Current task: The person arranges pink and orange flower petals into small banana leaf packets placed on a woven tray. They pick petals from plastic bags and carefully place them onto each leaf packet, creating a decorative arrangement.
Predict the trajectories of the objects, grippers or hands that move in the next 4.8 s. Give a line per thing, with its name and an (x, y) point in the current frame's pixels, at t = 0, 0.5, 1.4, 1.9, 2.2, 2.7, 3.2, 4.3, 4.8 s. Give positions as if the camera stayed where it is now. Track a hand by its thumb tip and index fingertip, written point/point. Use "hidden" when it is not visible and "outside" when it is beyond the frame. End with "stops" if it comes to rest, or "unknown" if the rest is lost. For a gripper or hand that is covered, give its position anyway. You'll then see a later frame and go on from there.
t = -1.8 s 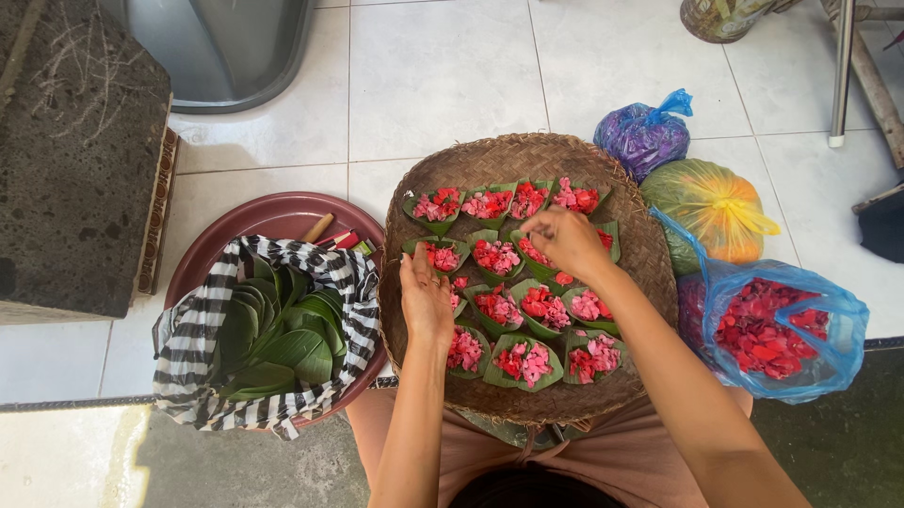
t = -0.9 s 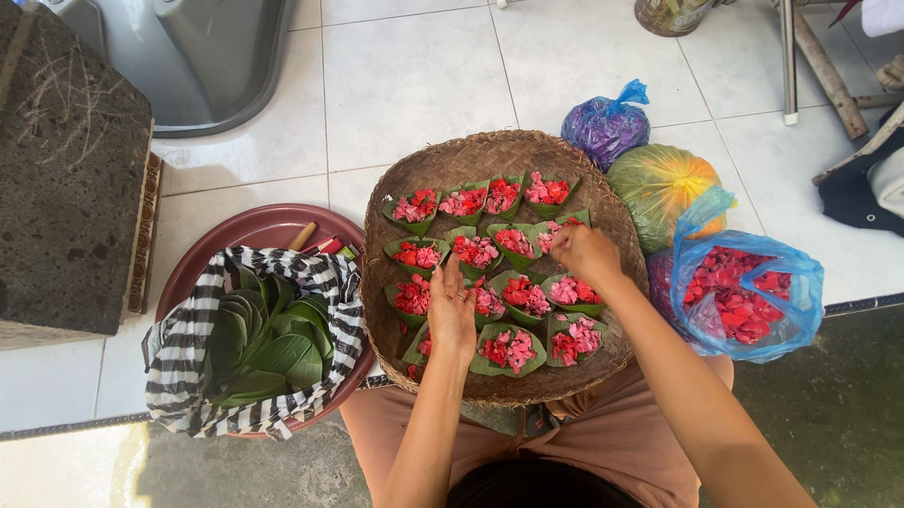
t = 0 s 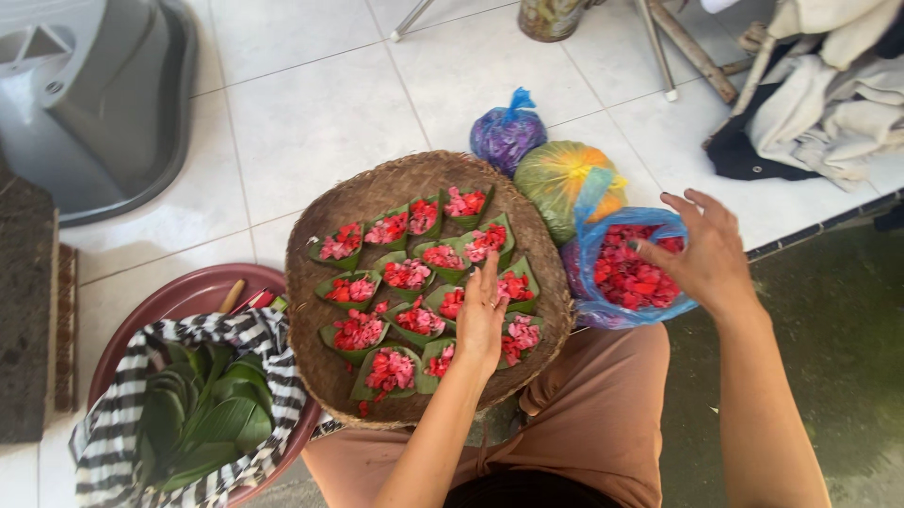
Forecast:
yellow plastic bag of marigolds: (568, 186) (568, 186) (576, 183) (567, 183) (577, 181) (577, 183) (582, 183) (578, 187) (587, 188)
left hand: (473, 271)/(492, 251) (580, 205)/(596, 199) (580, 175)/(587, 154) (570, 168)/(571, 151) (561, 168)/(560, 147) (562, 169)/(562, 161) (580, 181)/(562, 138) (550, 211)/(551, 129) (556, 218)/(552, 144)
right hand: (642, 248)/(667, 201) (634, 202)/(641, 206) (620, 148)/(622, 149) (591, 183)/(596, 176) (600, 194)/(603, 190) (611, 220)/(609, 201) (600, 238)/(601, 232) (596, 204)/(605, 189) (561, 188)/(559, 177)

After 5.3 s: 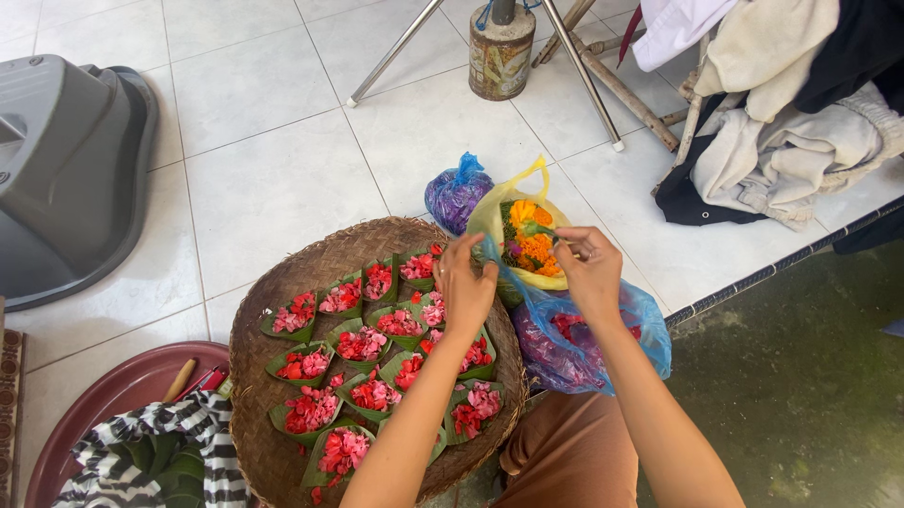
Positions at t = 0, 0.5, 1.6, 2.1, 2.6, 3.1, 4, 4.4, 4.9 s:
small orange marigold flower: (535, 248) (447, 294) (429, 356) (406, 356) (397, 358) (401, 364) (366, 366) (374, 367) (389, 358)
left hand: (491, 267)/(482, 237) (454, 311)/(458, 307) (431, 371)/(428, 360) (415, 369)/(415, 361) (404, 372)/(402, 366) (409, 377)/(406, 371) (374, 376)/(370, 371) (384, 376)/(381, 373) (400, 372)/(390, 362)
right hand: (558, 243)/(557, 232) (479, 333)/(474, 319) (450, 353)/(441, 345) (464, 335)/(457, 322) (473, 336)/(464, 329) (466, 321)/(458, 323) (414, 360)/(410, 353) (414, 362)/(406, 352) (397, 361)/(389, 349)

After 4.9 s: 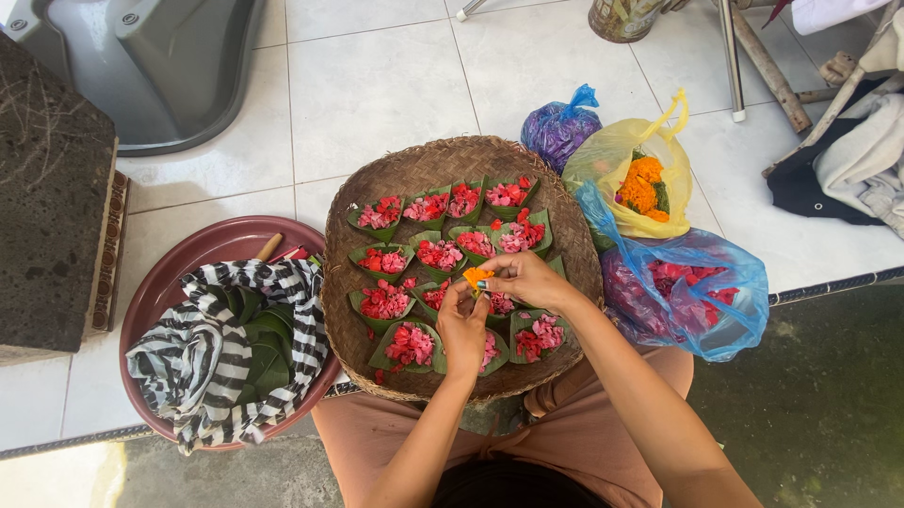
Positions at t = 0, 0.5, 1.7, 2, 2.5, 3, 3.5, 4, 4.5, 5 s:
small orange marigold flower: (475, 281) (472, 277) (469, 277) (473, 272) (477, 262) (480, 269) (468, 265) (284, 220) (294, 240) (294, 240)
left hand: (484, 297)/(474, 285) (481, 287)/(475, 285) (481, 284)/(472, 284) (484, 284)/(477, 278) (484, 278)/(471, 259) (487, 284)/(479, 276) (475, 280)/(466, 271) (296, 225)/(296, 218) (329, 235)/(319, 224) (504, 250)/(494, 224)
right hand: (484, 285)/(475, 273) (497, 268)/(494, 263) (532, 229)/(531, 219) (524, 225)/(523, 214) (488, 262)/(488, 258) (541, 219)/(543, 215) (535, 234)/(549, 228) (500, 233)/(507, 224) (659, 168)/(653, 163) (667, 182)/(670, 162)

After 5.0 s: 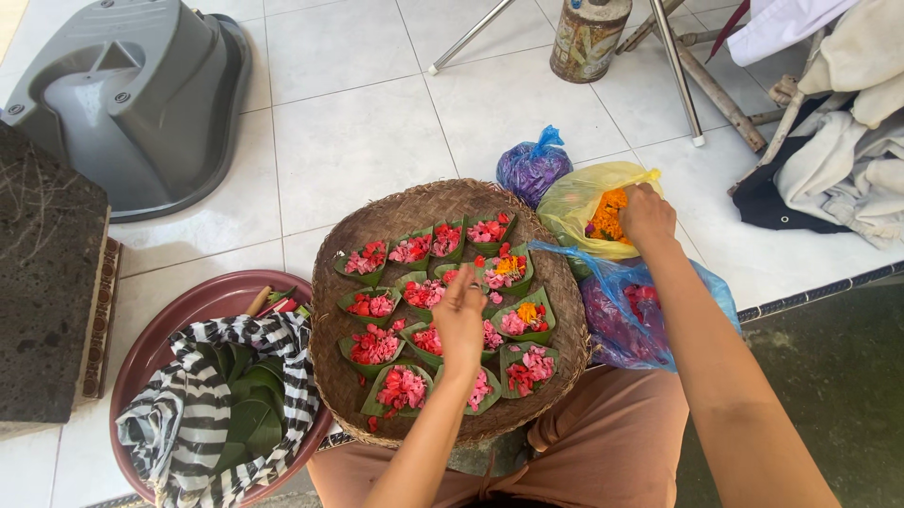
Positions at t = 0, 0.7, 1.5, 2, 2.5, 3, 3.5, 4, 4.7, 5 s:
large orange marigold flower: (610, 212) (545, 254) (468, 321) (479, 335) (464, 337) (460, 332) (464, 332) (471, 332) (445, 332) (441, 326)
left hand: (472, 288)/(462, 264) (500, 293)/(518, 296) (468, 326)/(466, 319) (474, 342)/(474, 329) (462, 343)/(458, 329) (458, 338)/(453, 326) (464, 339)/(460, 329) (475, 341)/(472, 327) (442, 337)/(441, 335) (438, 331)/(439, 328)
right hand: (626, 209)/(627, 190) (572, 257)/(565, 243) (489, 320)/(480, 306) (509, 320)/(501, 315) (528, 325)/(522, 317) (533, 370)/(529, 370) (530, 353)/(519, 346) (486, 337)/(482, 315) (498, 283)/(496, 277) (468, 267)/(469, 262)

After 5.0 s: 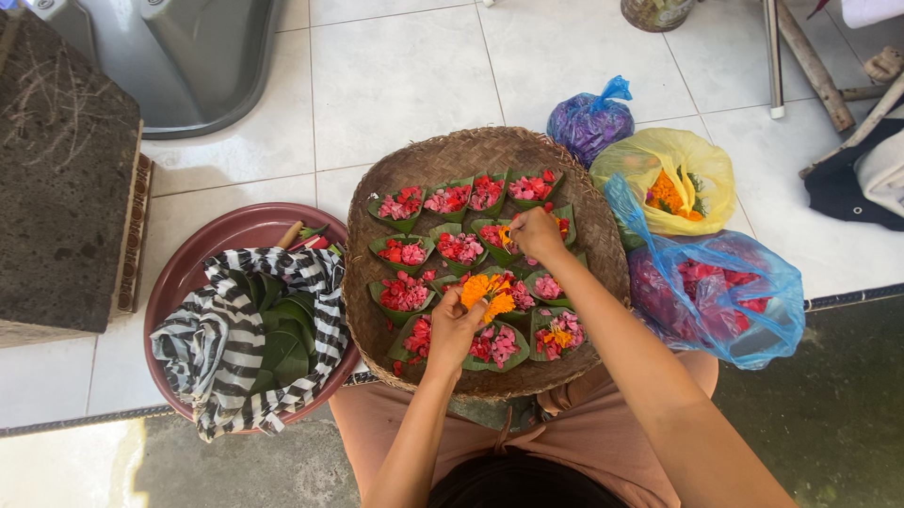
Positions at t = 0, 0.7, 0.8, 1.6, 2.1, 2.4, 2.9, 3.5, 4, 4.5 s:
large orange marigold flower: (486, 294) (492, 293) (489, 294) (496, 296) (493, 296) (464, 291) (469, 294) (485, 305) (487, 305) (459, 306)
left hand: (482, 299)/(482, 295) (493, 300)/(484, 291) (495, 302)/(485, 291) (497, 305)/(493, 302) (490, 303)/(491, 302) (460, 294)/(459, 296) (469, 301)/(461, 293) (488, 317)/(481, 312) (483, 315)/(481, 312) (455, 313)/(453, 310)
right hand: (513, 233)/(515, 228) (503, 270)/(496, 260) (504, 300)/(493, 275) (506, 293)/(497, 280) (527, 267)/(520, 261) (529, 277)/(527, 273) (508, 277)/(516, 269) (497, 304)/(487, 287) (505, 289)/(497, 283) (531, 275)/(523, 266)

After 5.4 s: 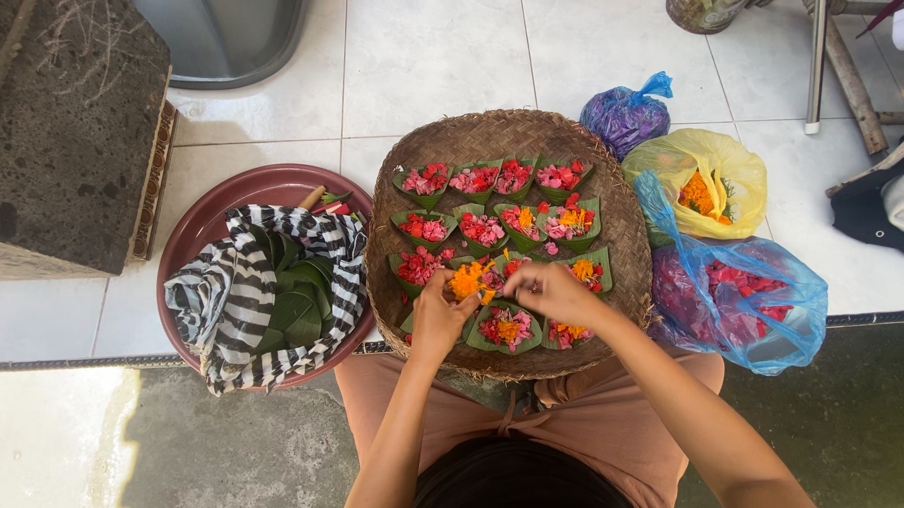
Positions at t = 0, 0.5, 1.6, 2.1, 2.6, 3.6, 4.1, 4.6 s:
large orange marigold flower: (470, 281) (486, 292) (444, 280) (465, 281) (477, 254) (468, 255) (441, 252) (447, 247)
left hand: (476, 296)/(459, 279) (486, 296)/(480, 290) (439, 283)/(434, 282) (462, 275)/(463, 271) (486, 271)/(479, 260) (471, 264)/(466, 253) (448, 260)/(441, 250) (450, 256)/(435, 239)
right hand: (515, 297)/(504, 294) (495, 281)/(487, 275) (501, 269)/(485, 264) (489, 292)/(480, 276) (493, 277)/(495, 264) (496, 239)/(490, 235) (488, 217)/(485, 210) (483, 221)/(482, 211)

